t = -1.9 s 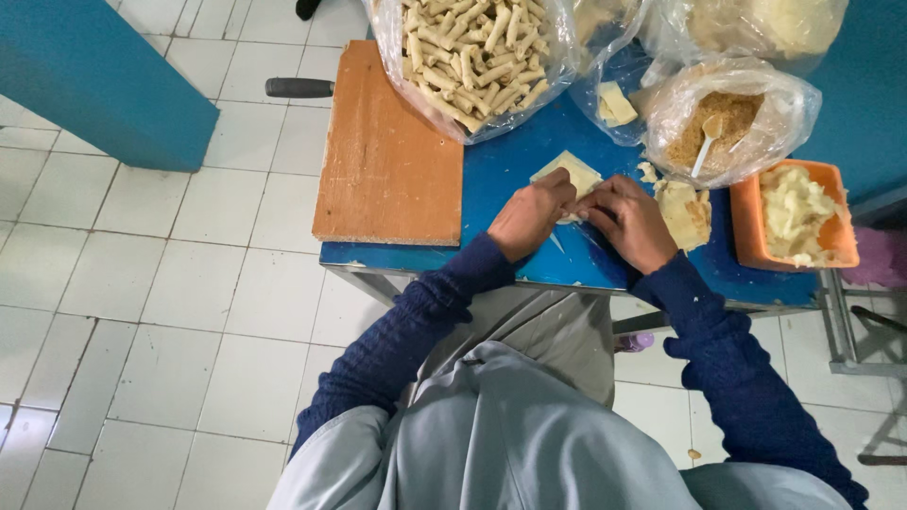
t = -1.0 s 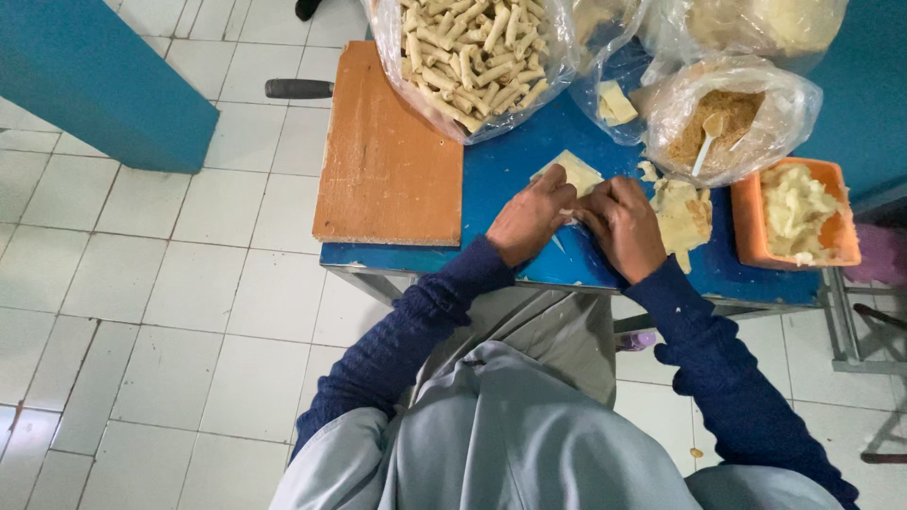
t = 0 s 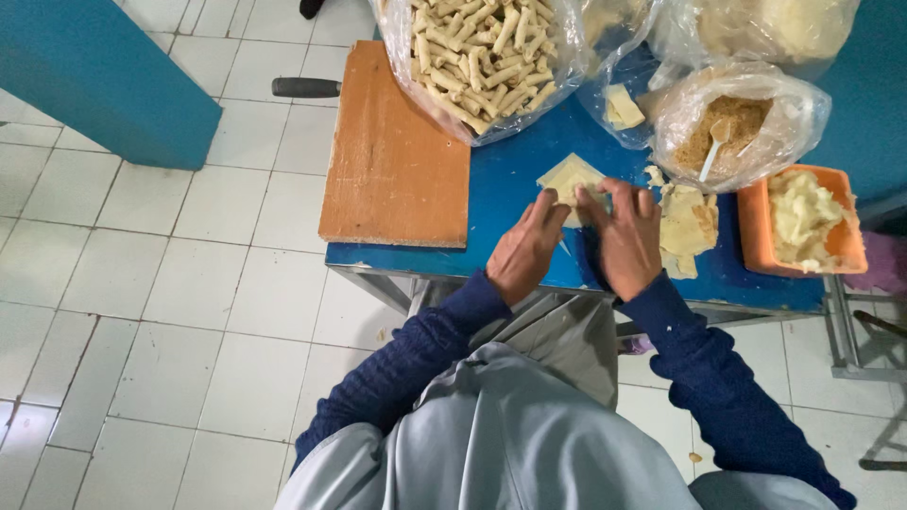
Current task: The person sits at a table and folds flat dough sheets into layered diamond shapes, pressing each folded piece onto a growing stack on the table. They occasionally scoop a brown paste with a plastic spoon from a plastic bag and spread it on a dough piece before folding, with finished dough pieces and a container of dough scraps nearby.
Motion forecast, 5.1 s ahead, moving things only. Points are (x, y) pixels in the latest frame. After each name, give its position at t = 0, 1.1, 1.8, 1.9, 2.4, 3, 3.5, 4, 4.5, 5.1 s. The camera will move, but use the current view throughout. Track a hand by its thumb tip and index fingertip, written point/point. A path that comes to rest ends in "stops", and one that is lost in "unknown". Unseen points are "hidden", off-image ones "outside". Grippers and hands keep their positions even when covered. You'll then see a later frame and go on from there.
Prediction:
white plastic spoon: (714, 149) hidden (715, 143) (718, 146) (705, 161) (707, 160) (714, 164) (607, 210) (597, 205) (614, 204)
left hand: (560, 240)/(566, 214) (561, 244)/(570, 223) (558, 221)/(544, 199) (556, 221)/(544, 200) (560, 214)/(552, 205) (552, 209)/(553, 195) (555, 213)/(555, 194) (553, 209)/(553, 189) (552, 209)/(551, 187) (566, 212)/(559, 189)
right hand: (592, 214)/(576, 190) (681, 52)/(678, 22) (710, 170)/(726, 146) (713, 171)/(727, 150) (723, 183)/(718, 175) (731, 182)/(723, 171) (740, 195)/(733, 182) (646, 228)/(635, 214) (647, 216)/(633, 206) (670, 220)/(660, 211)

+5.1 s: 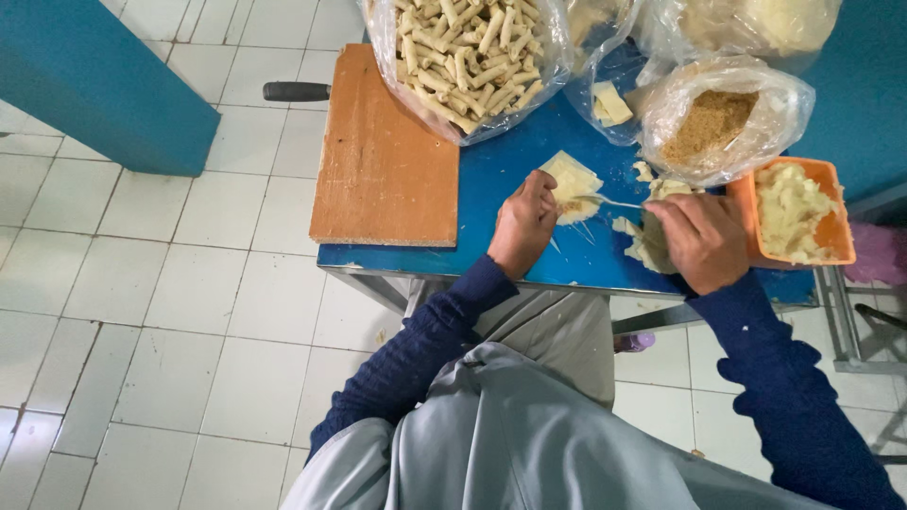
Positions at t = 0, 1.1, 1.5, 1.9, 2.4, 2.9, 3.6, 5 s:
white plastic spoon: (607, 201) (723, 145) stops
left hand: (559, 210)/(551, 187) (554, 207)/(560, 196) (557, 209)/(564, 200) (555, 196)/(562, 193) (561, 210)/(559, 201) (554, 208)/(560, 194) (545, 216)/(555, 200) (560, 177)/(566, 159)
right hand: (663, 216)/(652, 207) (594, 218)/(598, 195) (582, 213)/(584, 200) (581, 192)/(582, 186) (575, 208)/(577, 197) (574, 202)/(578, 193) (586, 208)/(574, 190) (743, 134)/(749, 136)

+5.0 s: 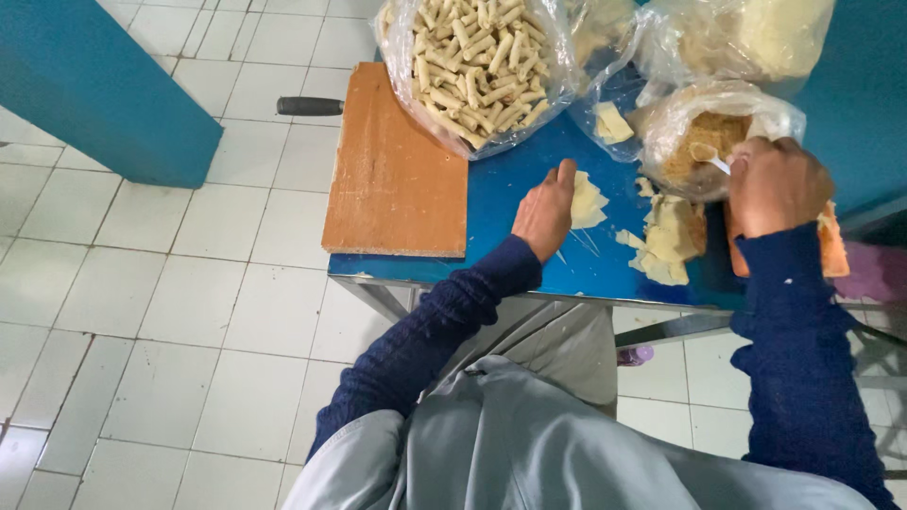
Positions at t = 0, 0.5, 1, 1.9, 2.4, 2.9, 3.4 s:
white plastic spoon: (716, 162) (703, 169) (691, 173) (575, 258) (580, 259) (712, 151) (698, 166)
stack of flat dough sheets: (582, 201) (565, 239) (557, 241) stops
left hand: (562, 192)/(567, 176) (544, 227)/(548, 204) (531, 255)/(529, 211) (525, 259)/(528, 250) (535, 256)/(536, 256) (546, 272)/(543, 250) (545, 265)/(545, 250)
right hand: (737, 154)/(743, 156) (719, 189)/(719, 181) (705, 183)/(707, 183) (598, 267)/(598, 259) (614, 277)/(608, 267) (723, 168)/(727, 154) (580, 291)/(571, 277)

